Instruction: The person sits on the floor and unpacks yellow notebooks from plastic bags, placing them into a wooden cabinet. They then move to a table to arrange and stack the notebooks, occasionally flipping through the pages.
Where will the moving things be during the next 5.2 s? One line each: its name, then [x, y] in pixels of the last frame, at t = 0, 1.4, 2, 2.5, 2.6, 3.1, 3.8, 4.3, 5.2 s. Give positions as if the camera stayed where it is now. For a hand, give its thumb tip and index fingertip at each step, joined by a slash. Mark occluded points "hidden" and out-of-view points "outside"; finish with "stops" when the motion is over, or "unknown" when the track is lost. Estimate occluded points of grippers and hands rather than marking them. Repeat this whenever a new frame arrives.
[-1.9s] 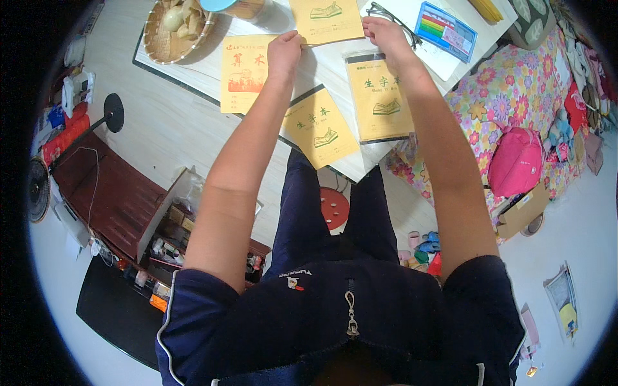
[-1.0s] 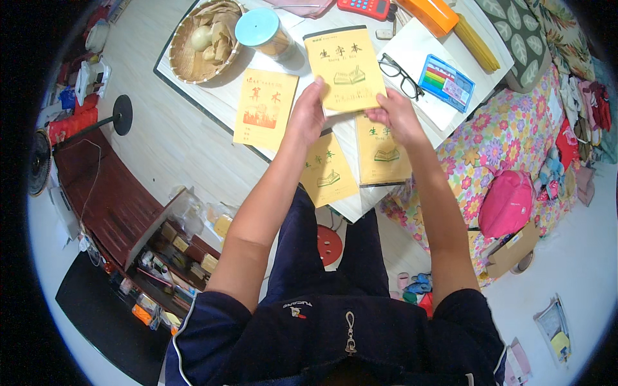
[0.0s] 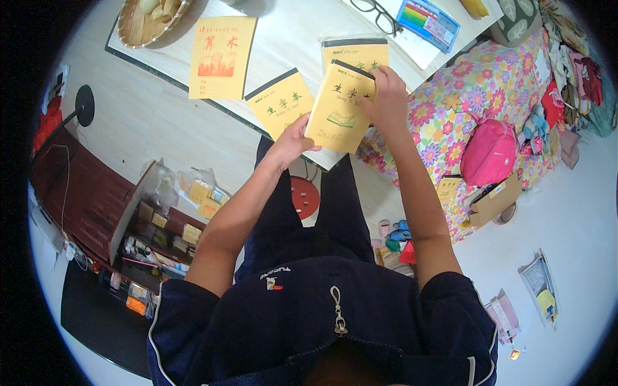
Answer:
stack of yellow green-print notebooks: [342, 106] [348, 117] [345, 121] [352, 120] [353, 120] [333, 114] [287, 40] [278, 68] [292, 164]
left hand: [317, 144]/[323, 116] [316, 144]/[323, 126] [324, 148]/[330, 140] [327, 144]/[332, 135] [329, 145]/[334, 132] [279, 135]/[290, 117] [247, 74]/[242, 50] [207, 72]/[229, 62] [242, 176]/[260, 176]
right hand: [366, 95]/[374, 72] [356, 160]/[356, 155] [362, 98]/[377, 92] [381, 110]/[388, 97] [379, 105]/[388, 89] [366, 107]/[366, 94] [325, 25]/[313, 14] [327, 36]/[321, 31] [312, 165]/[305, 153]

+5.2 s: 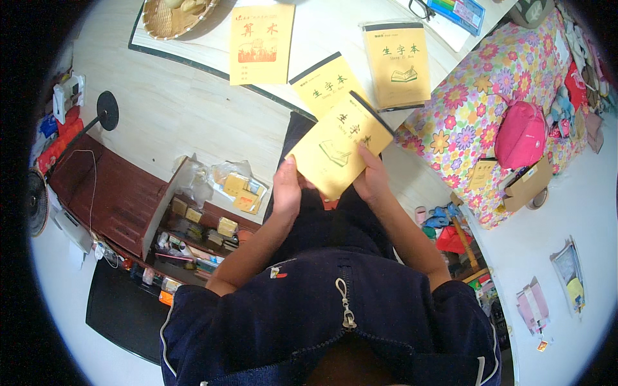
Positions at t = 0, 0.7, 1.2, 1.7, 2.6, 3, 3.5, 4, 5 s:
stack of yellow green-print notebooks: [340, 145] [387, 139] [360, 177] [275, 198] [246, 229] [248, 215] [252, 234] [259, 252] [247, 203]
left hand: [289, 158]/[307, 158] [360, 166]/[355, 144] [343, 205]/[345, 189] [272, 228]/[262, 201] [243, 236]/[244, 231] [251, 226]/[255, 221] [258, 236]/[261, 228] [265, 252]/[268, 245] [254, 198]/[259, 198]
right hand: [361, 144]/[352, 134] [401, 142]/[397, 130] [374, 187]/[371, 172] [291, 201]/[297, 197] [234, 221]/[240, 217] [235, 211]/[243, 204] [235, 237]/[241, 230] [246, 257]/[251, 251] [240, 206]/[243, 199]

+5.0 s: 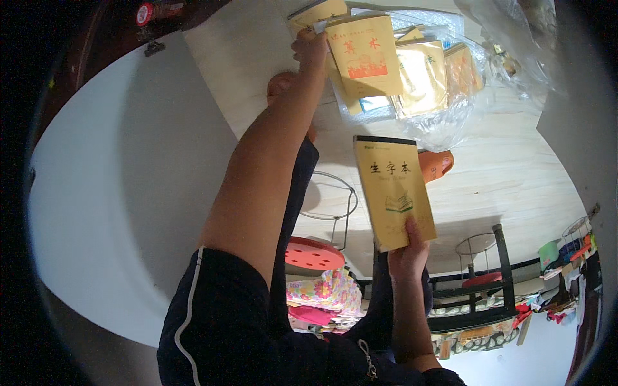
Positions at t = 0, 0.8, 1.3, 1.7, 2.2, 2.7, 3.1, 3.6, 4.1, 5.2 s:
stack of yellow green-print notebooks: [394, 192] [397, 176] [397, 176] [395, 174] [394, 173] [401, 174] [494, 262] outside outside [412, 359]
thin plastic-wrapped pack of yellow notebooks: [320, 19] [331, 36] [336, 51] [331, 57] [333, 45] [323, 56] [398, 186] [517, 381] outside hidden
left hand: [331, 35]/[318, 29] [347, 72]/[339, 68] [331, 55]/[323, 58] [336, 59]/[326, 58] [324, 56]/[321, 49] [312, 71]/[310, 56] [360, 222]/[363, 178] [468, 384]/[485, 372] outside [412, 343]/[414, 339]
right hand: [415, 218]/[411, 204] [411, 207]/[405, 197] [404, 206]/[400, 197] [403, 204]/[399, 194] [402, 201]/[399, 192] [405, 201]/[401, 190] [466, 268]/[463, 251] [475, 374]/[475, 359] [410, 380]/[414, 374] [402, 349]/[403, 345]

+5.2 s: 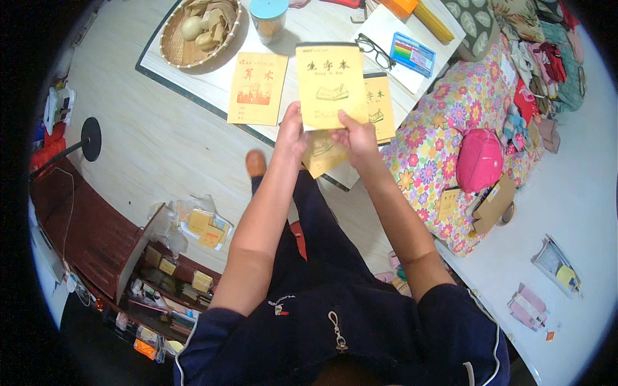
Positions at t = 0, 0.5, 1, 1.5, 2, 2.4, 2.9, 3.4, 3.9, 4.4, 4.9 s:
stack of yellow green-print notebooks: [331, 85] [332, 44] [325, 41] [321, 51] stops
single yellow green-print notebook: [323, 152] [323, 152] [323, 152] [315, 139] [314, 145] [310, 162] [363, 144] [375, 123] [350, 172] [266, 199] [189, 285]
thick plastic-wrapped pack of yellow notebooks: [379, 108] [379, 108] [367, 114] [371, 118] [370, 115] [369, 123] [383, 120] [373, 130] [352, 177] [286, 182] [205, 249]
left hand: [312, 106]/[310, 101] [305, 64]/[310, 60] [301, 56]/[296, 54] [300, 150]/[291, 148] [308, 169]/[304, 171] [292, 184]/[296, 175] [346, 161]/[347, 152] [359, 141]/[349, 124] [344, 184]/[336, 176] [273, 209]/[266, 197] [204, 289]/[198, 274]
right hand: [340, 111]/[336, 109] [341, 73]/[331, 76] [373, 132]/[391, 127] [379, 139]/[387, 143] [386, 142]/[385, 145] [386, 161]/[385, 161] [399, 144]/[384, 146] [383, 140]/[380, 140] [365, 188]/[358, 183] [292, 211]/[290, 183] [217, 276]/[207, 260]

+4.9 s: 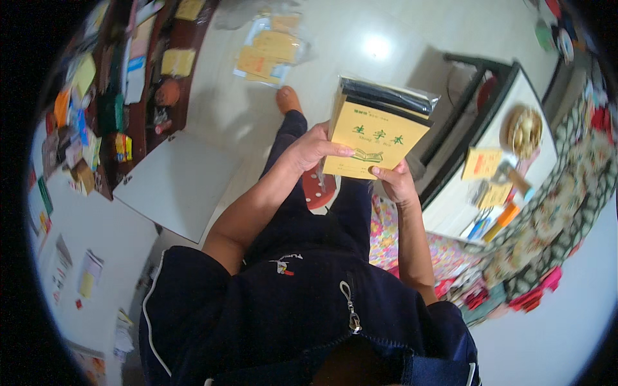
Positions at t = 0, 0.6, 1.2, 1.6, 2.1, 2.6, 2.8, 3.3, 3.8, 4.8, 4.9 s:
single yellow green-print notebook: [374, 140] [275, 73] [265, 66] [234, 57] [193, 33] [182, 31] stops
thick plastic-wrapped pack of yellow notebooks: [377, 130] [260, 65] [263, 67] [232, 59] [194, 34] [184, 32] stops
left hand: [350, 152]/[359, 132] [262, 92]/[265, 78] [261, 78]/[270, 71] [232, 70]/[238, 68] [196, 45]/[199, 42] [186, 39]/[187, 39] [189, 37]/[189, 37] [209, 100]/[212, 97] [215, 100]/[218, 98] [249, 86]/[251, 81] [249, 86]/[252, 81]
right hand: [373, 169]/[378, 144] [296, 81]/[294, 67] [290, 54]/[290, 59] [250, 54]/[252, 55] [202, 28]/[204, 24] [194, 25]/[196, 27] [193, 28]/[197, 30] [208, 0]/outside [220, 17]/[221, 17] [289, 60]/[279, 44] [288, 60]/[279, 44]

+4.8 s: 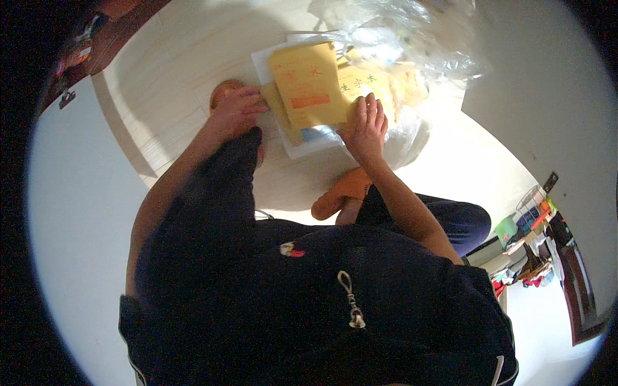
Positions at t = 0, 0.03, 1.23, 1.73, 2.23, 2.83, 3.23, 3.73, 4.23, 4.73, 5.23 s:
stack of yellow red-print notebooks: [307, 85] [307, 85] [285, 103] [260, 37] [285, 34] [283, 27] outside outside hidden hidden hidden
left hand: [251, 101]/[259, 91] [252, 101]/[261, 92] [269, 98]/[279, 94] [213, 4]/[251, 1] [220, 14]/[252, 5] [230, 17]/[245, 17] unknown
right hand: [343, 127]/[365, 98] [342, 127]/[365, 98] [297, 124]/[306, 97] [259, 90]/[277, 26] [297, 78]/[316, 53] [328, 23]/[319, 16] outside outside outside outside [385, 125]/[387, 111]

